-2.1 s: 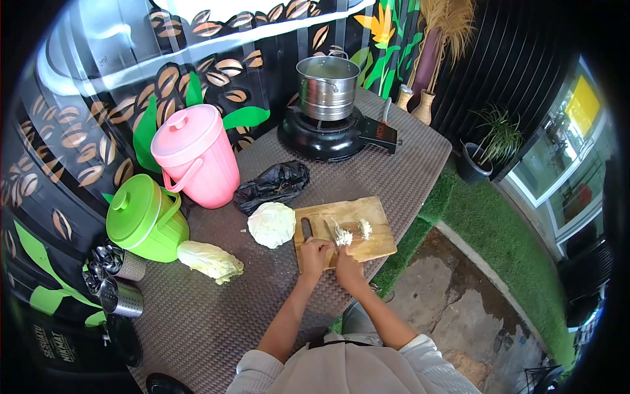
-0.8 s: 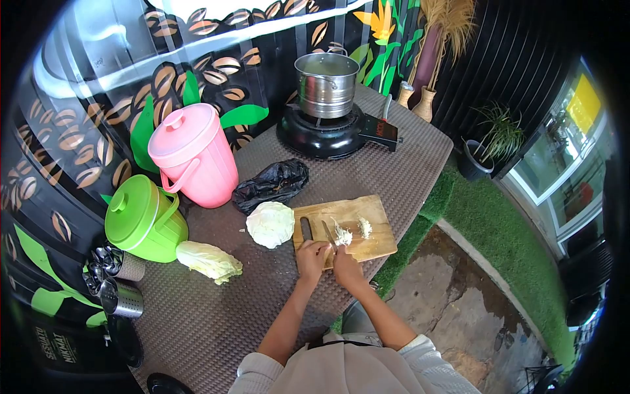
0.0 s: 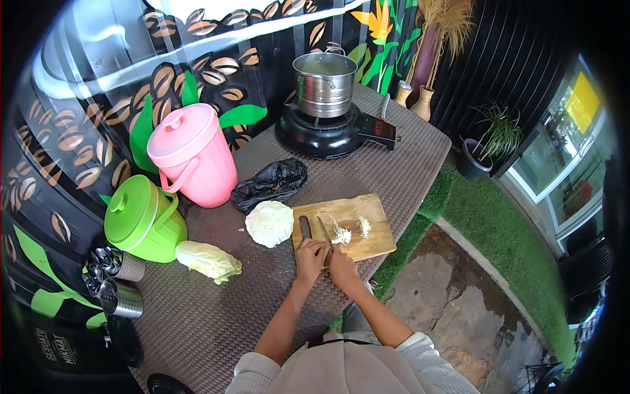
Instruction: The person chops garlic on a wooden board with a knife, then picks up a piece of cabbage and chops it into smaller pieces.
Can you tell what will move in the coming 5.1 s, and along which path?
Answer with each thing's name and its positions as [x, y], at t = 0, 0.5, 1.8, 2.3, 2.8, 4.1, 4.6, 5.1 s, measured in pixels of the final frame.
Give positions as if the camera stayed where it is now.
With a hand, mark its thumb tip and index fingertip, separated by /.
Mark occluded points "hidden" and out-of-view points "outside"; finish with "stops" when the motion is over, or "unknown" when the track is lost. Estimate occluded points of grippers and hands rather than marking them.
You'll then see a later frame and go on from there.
kitchen knife: [327, 234] [332, 235] [351, 226] [359, 226] [360, 229] stops
left hand: [325, 247]/[326, 243] [327, 246]/[326, 241] [346, 237]/[339, 231] [347, 238]/[345, 228] [345, 234]/[347, 226] [344, 235]/[346, 233] stops
right hand: [334, 257]/[340, 251] [339, 251]/[344, 248] [357, 246]/[362, 246] [364, 245]/[368, 246] [366, 248]/[370, 246] [362, 253]/[367, 247] stops

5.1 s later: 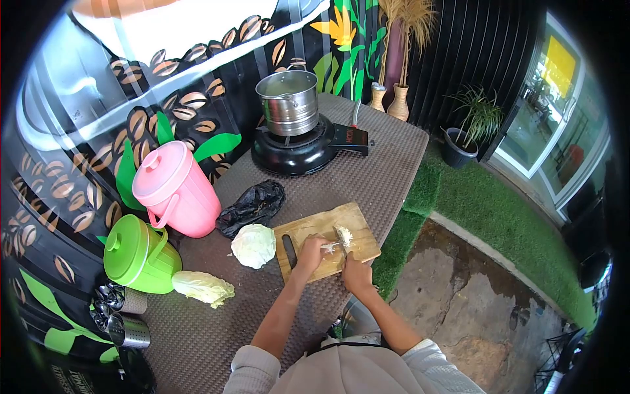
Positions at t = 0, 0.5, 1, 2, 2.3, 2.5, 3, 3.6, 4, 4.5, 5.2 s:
right hand: [344, 262]/[351, 260] [344, 262]/[348, 257] [345, 263]/[350, 254] [339, 262]/[344, 255] [339, 265]/[344, 258] [338, 265]/[343, 259] [336, 272]/[342, 262] stops

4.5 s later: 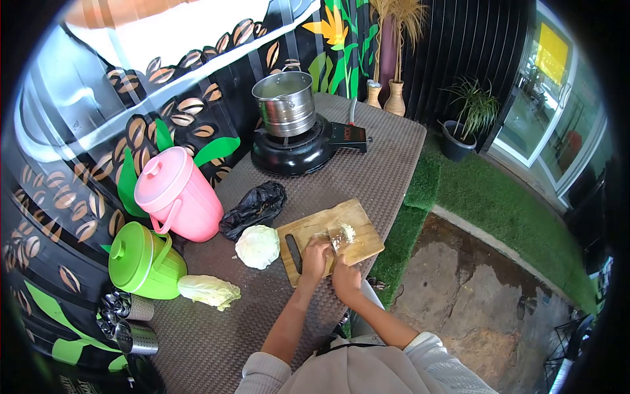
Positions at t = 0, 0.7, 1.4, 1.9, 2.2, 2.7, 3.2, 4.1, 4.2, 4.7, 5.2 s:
left hand: [327, 248]/[331, 245] [325, 242]/[325, 239] [325, 246]/[329, 242] [325, 247]/[328, 245] [325, 247]/[327, 246] [317, 256]/[328, 245] [323, 253]/[328, 245] stops

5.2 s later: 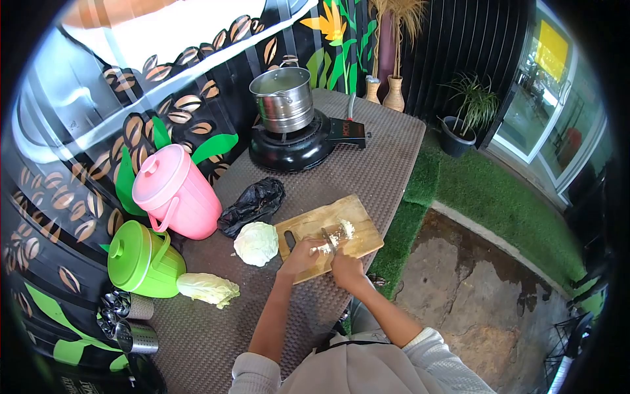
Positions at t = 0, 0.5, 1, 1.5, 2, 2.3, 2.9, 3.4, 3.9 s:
left hand: [322, 251]/[326, 244] [327, 249]/[326, 243] [324, 248]/[325, 244] [324, 248]/[324, 245] [323, 249]/[324, 245] [323, 249]/[323, 245] [309, 250]/[314, 241] [321, 254]/[317, 241] [322, 250]/[319, 238]

